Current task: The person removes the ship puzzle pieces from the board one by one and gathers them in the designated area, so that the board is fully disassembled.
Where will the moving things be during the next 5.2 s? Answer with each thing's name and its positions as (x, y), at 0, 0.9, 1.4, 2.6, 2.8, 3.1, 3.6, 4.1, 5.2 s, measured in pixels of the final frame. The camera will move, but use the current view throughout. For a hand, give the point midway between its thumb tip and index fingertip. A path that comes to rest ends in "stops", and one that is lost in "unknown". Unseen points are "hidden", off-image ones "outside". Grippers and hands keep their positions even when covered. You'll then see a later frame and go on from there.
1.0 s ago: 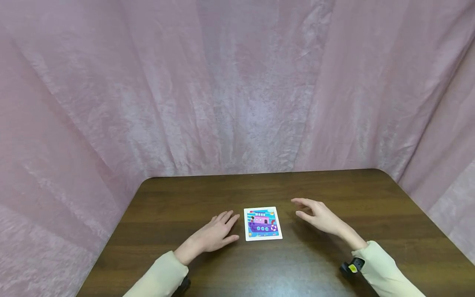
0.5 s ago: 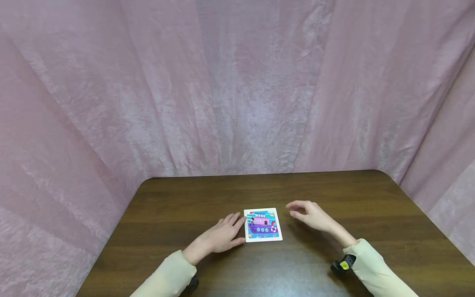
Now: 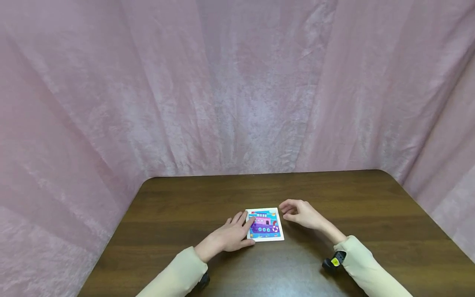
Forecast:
blue corner puzzle piece with sun: (272, 214) (271, 215) (272, 214) (274, 212) (276, 212) (279, 212) (288, 210) stops
left hand: (253, 228) (266, 231) stops
right hand: (279, 212) (271, 214) (270, 217) (273, 207) (275, 207) (277, 206) (286, 204) (290, 203) (286, 203)

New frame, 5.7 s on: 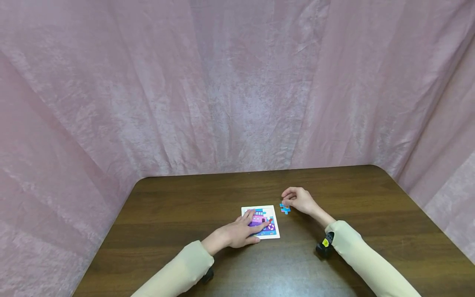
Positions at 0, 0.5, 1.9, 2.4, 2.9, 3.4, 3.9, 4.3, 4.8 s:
puzzle piece with ship cabin windows: (258, 212) (258, 212) (258, 212) (258, 212) (259, 211) (265, 207) (272, 207) (279, 205) (287, 203)
right hand: (280, 199) (272, 202) (264, 211) (263, 211) (263, 209) (268, 205) (275, 204) (281, 202) (290, 199)

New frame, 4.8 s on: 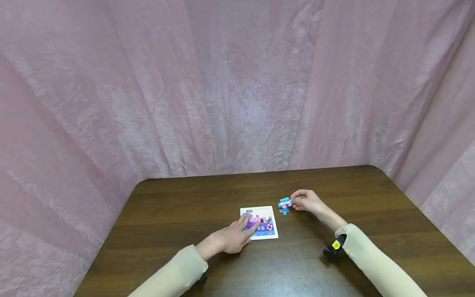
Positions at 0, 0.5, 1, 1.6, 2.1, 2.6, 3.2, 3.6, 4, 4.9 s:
puzzle piece with ship cabin windows: (285, 203) (291, 203) (296, 203) stops
right hand: (288, 200) (293, 200) (299, 200) (301, 202) (298, 199) (287, 200) (274, 205) (268, 207) (262, 212) (262, 212)

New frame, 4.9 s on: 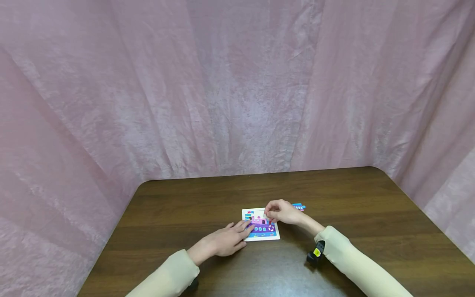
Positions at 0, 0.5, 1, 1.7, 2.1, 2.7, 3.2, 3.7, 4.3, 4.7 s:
blue corner puzzle piece with red label: (249, 215) (249, 215) (249, 215) (248, 216) (248, 215) (248, 214) (250, 215) (257, 210) (268, 208) (276, 209)
right hand: (264, 214) (259, 212) (254, 211) (251, 212) (251, 208) (246, 211) (249, 210) (257, 206) (267, 202) (274, 202)

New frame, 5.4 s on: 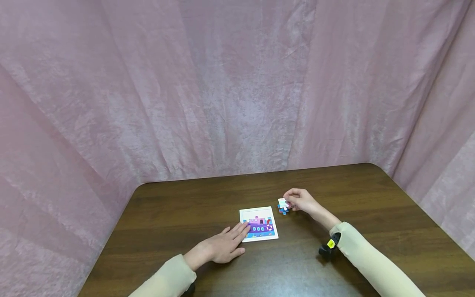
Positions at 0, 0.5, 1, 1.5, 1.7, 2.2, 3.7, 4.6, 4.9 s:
blue corner puzzle piece with red label: (284, 203) (289, 202) (295, 202) (300, 200) (303, 200) (308, 202) (308, 203) hidden hidden
right hand: (282, 197) (287, 196) (293, 196) (299, 194) (301, 194) (306, 195) (303, 194) (287, 203) (281, 206)

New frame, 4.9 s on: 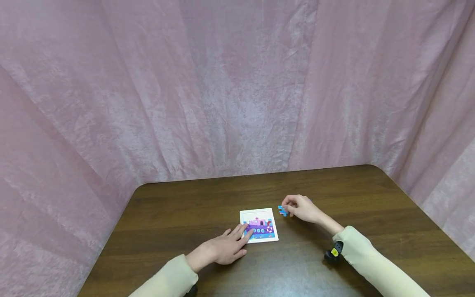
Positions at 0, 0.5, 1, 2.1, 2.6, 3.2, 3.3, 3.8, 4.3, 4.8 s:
pink and blue edge puzzle piece: (267, 223) (267, 223) (268, 223) (268, 222) (268, 220) (275, 220) (277, 221) (283, 222) (287, 223) (287, 224)
right hand: (282, 207) (274, 217) (268, 223) (268, 221) (267, 217) (274, 215) (275, 216) (282, 216) (287, 218) (288, 217)

